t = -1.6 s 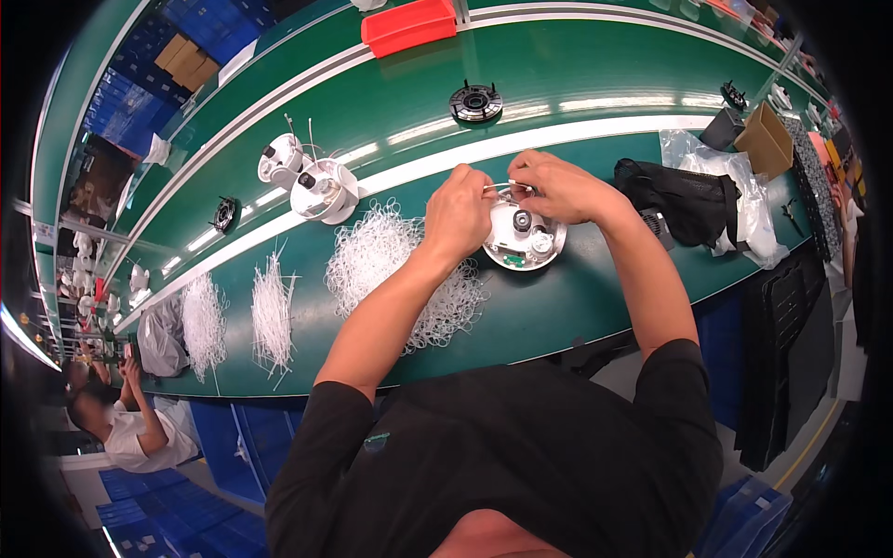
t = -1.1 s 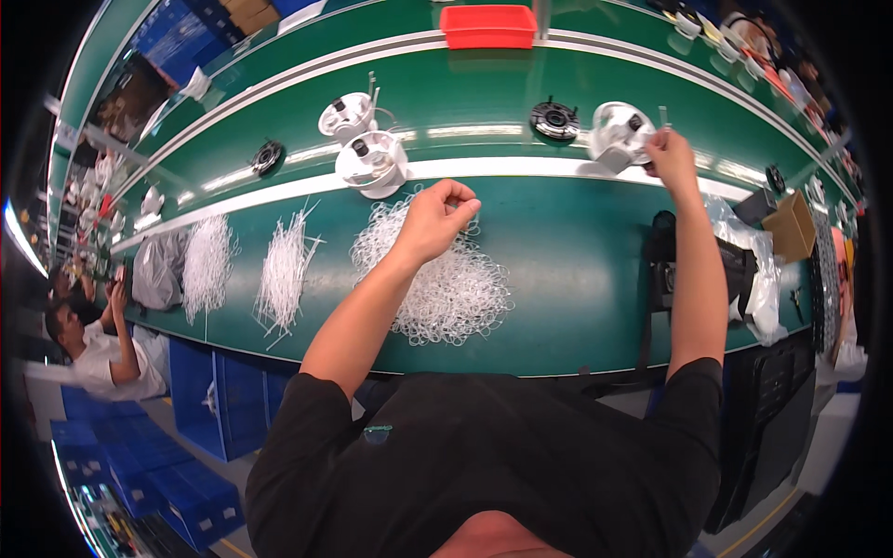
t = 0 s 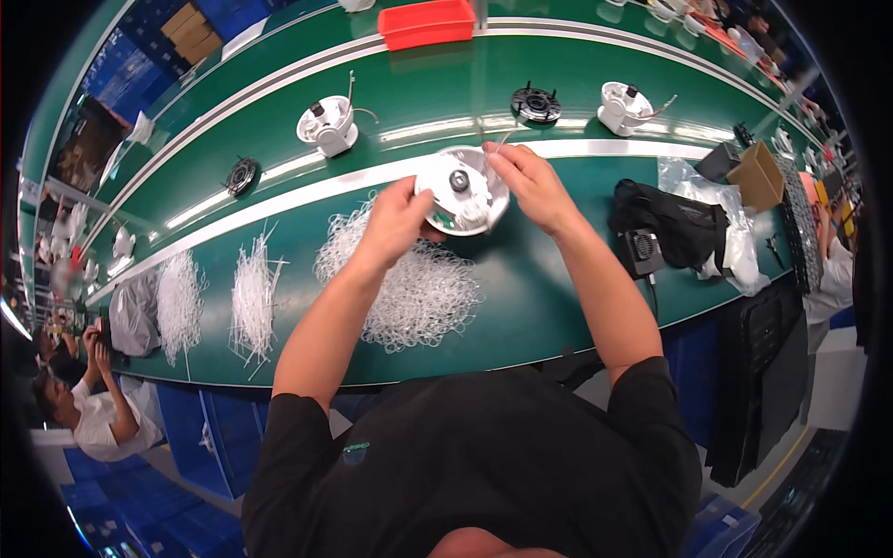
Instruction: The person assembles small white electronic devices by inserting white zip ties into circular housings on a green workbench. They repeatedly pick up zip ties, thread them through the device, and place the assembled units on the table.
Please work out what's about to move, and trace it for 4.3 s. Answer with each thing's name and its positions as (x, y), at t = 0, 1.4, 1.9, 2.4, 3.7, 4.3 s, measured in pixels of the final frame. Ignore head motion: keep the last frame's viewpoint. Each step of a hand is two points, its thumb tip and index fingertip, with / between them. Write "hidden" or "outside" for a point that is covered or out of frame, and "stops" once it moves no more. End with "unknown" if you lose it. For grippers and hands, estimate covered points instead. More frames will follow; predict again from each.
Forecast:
white round device housing: (462, 191) (526, 224) (523, 223) (525, 224) (519, 218) (578, 108)
white round device housing: (328, 124) (328, 124) (328, 124) (328, 124) (328, 124) (472, 94)
small white tie loop: hidden (444, 184) (480, 163) (492, 171) hidden hidden
left hand: (432, 190)/(443, 187) (440, 184)/(444, 180) (474, 152)/(471, 149) (489, 176)/(484, 178) (459, 128)/(451, 136) (438, 120)/(444, 110)
right hand: (495, 157)/(487, 149) (523, 177)/(512, 178) (502, 177)/(497, 181) (503, 177)/(495, 177) (529, 191)/(528, 186) (596, 114)/(596, 124)

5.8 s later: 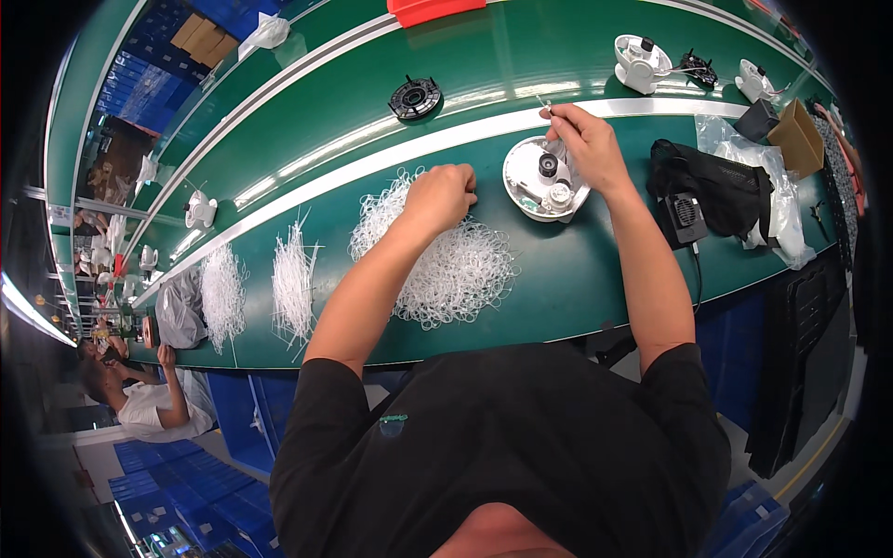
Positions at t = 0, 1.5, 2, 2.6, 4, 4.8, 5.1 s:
white round device housing: (546, 180) (590, 177) (593, 176) (602, 174) (584, 174) (511, 91) (460, 66)
small white tie loop: hidden (475, 139) (487, 133) (512, 113) (530, 150) hidden hidden
left hand: (470, 198)/(465, 189) (470, 148)/(476, 142) (480, 134)/(482, 134) (508, 112)/(503, 110) (525, 157)/(520, 153) (468, 105)/(470, 112) (433, 86)/(432, 96)
right hand: (556, 120)/(544, 115) (539, 131)/(531, 128) (538, 131)/(530, 128) (536, 126)/(529, 126) (543, 156)/(540, 149) (546, 137)/(549, 131) (544, 142)/(546, 135)

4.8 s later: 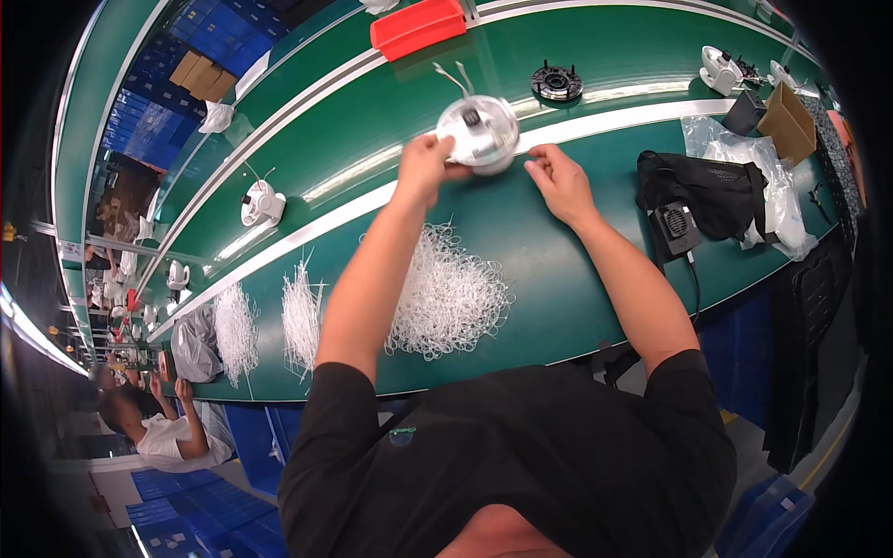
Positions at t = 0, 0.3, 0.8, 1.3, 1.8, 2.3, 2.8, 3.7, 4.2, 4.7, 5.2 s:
white round device housing: (477, 134) (434, 107) (456, 104) stops
white round device housing: (261, 204) (261, 204) (261, 204) (261, 204) (261, 204) (261, 204) (309, 168) (522, 210) (515, 214) (507, 211) (507, 213)
small white tie loop: hidden hidden hidden hidden (450, 219) hidden hidden hidden hidden hidden (484, 154)
left hand: (454, 137)/(458, 142) (420, 119)/(422, 128) (437, 233)/(431, 225) (430, 224)/(424, 220) (445, 216)/(442, 213) (385, 187)/(390, 183) (298, 175)/(313, 179) (486, 205)/(489, 208) (487, 212)/(490, 219) (466, 177)/(459, 167) (472, 158)/(468, 145)
right hand: (534, 161)/(537, 154) (532, 166)/(534, 158) (529, 174)/(531, 169) (492, 204)/(492, 192) (453, 220)/(455, 221) (470, 207)/(470, 214) (490, 199)/(487, 192) (517, 154)/(515, 152) (526, 158)/(516, 150) (519, 161)/(506, 144) (513, 168)/(506, 161)

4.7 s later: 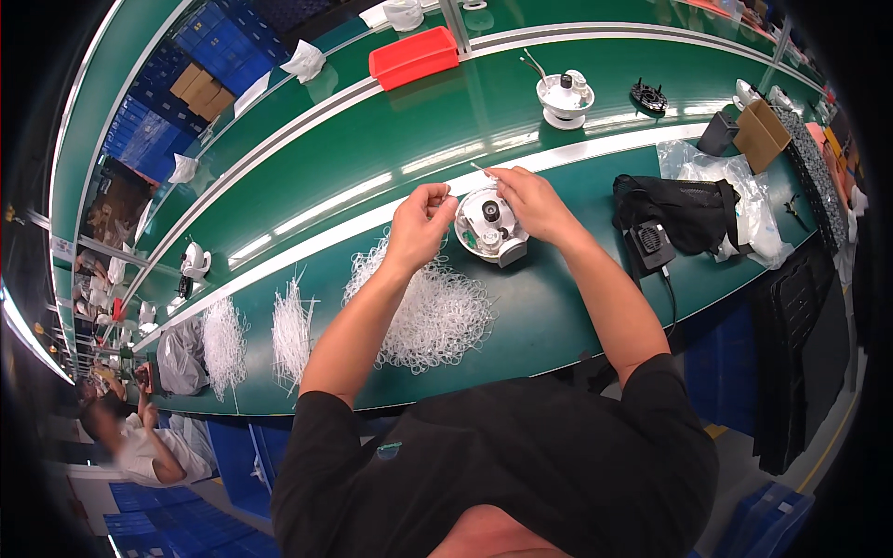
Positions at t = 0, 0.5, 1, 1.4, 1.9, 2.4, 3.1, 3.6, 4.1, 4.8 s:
white round device housing: (491, 225) (491, 228) (491, 228) (490, 228) (490, 224) (489, 227) (460, 161) (388, 140) stops
white round device housing: (195, 261) (195, 261) (195, 261) (195, 261) (195, 261) (195, 261) (195, 261) (195, 261) (222, 234) (243, 220)
left hand: (454, 201)/(447, 193) (459, 184)/(456, 172) (483, 194)/(482, 190) (479, 198)/(478, 197) (469, 205)/(472, 201) (466, 198)/(461, 196) (434, 164)/(441, 171) (361, 149)/(368, 162) (220, 243)/(235, 247) (242, 227)/(256, 226)
right hand: (502, 186)/(490, 172) (497, 193)/(490, 187) (496, 192)/(489, 189) (492, 182)/(488, 177) (499, 190)/(499, 187) (501, 201)/(502, 195) (527, 175)/(524, 171) (526, 184)/(524, 181) (526, 189)/(528, 187) (530, 189)/(532, 189)

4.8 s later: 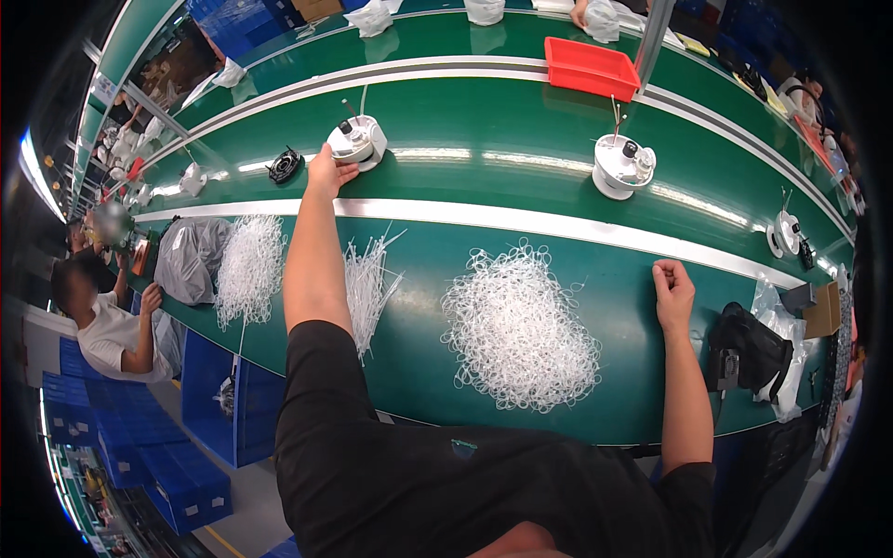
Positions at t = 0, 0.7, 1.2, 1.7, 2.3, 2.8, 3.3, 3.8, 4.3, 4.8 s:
white round device housing: (356, 142) (800, 378) (771, 395) (733, 376) (716, 357) (721, 358) (738, 368) (731, 365) (736, 367) (753, 377)
small white tie loop: hidden hidden hidden hidden hidden hidden hidden hidden (596, 241) (648, 240)
left hand: (327, 144)/(341, 150) (530, 205)/(542, 198) (606, 281)/(610, 272) (615, 303)/(616, 298) (616, 281)/(604, 280) (568, 279)/(568, 268) (575, 261)/(572, 253) (559, 284)/(559, 272) (593, 248)/(594, 243) (638, 235)/(637, 230)
right hand: (657, 268)/(657, 267) (645, 245)/(651, 214) (661, 266)/(651, 266) (667, 268)/(652, 265) (672, 267)/(659, 252) (667, 268)/(657, 263) (660, 268)/(650, 270) (659, 269)/(650, 270) stops

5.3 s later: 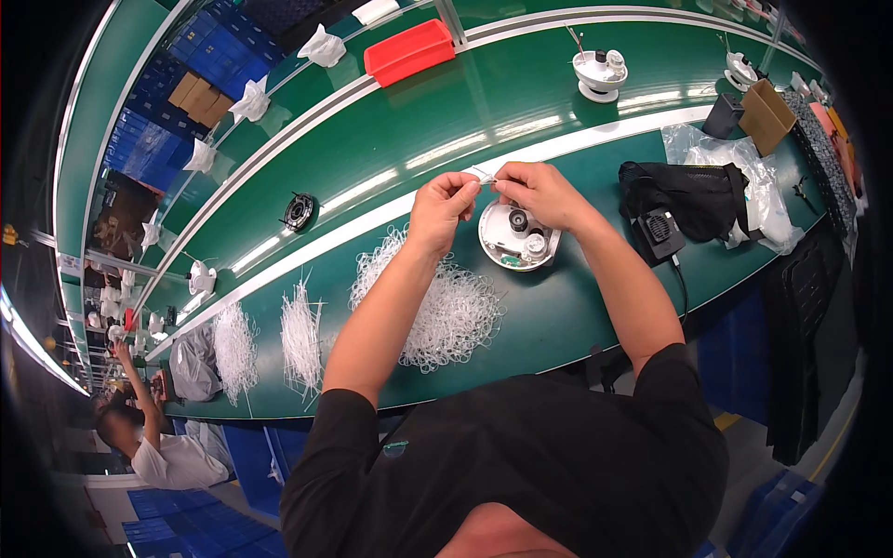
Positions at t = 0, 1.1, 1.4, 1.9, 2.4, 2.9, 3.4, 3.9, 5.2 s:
white round device housing: (519, 233) (517, 229) (518, 235) (517, 238) (525, 240) (493, 182) (489, 114) (522, 103) (522, 103)
white round device housing: (201, 278) (201, 278) (201, 278) (201, 278) (201, 278) (201, 278) (201, 278) (220, 259) (446, 250)
small white tie loop: (484, 181) (502, 204) (503, 203) (498, 200) hidden hidden hidden hidden hidden
left hand: (475, 184)/(476, 182) (498, 212)/(492, 207) (500, 211)/(490, 208) (493, 207)/(482, 206) (488, 220)/(470, 210) (470, 182)/(471, 169) (438, 117)/(447, 132) (222, 263)/(236, 263) (445, 238)/(450, 211)
right hand: (500, 187)/(498, 190) (516, 164)/(509, 176) (512, 204)/(511, 201) (516, 214)/(515, 208) (521, 209)/(517, 192) (554, 153)/(551, 155) (540, 169)/(540, 162) (548, 169)/(549, 169) (485, 176)/(483, 170)

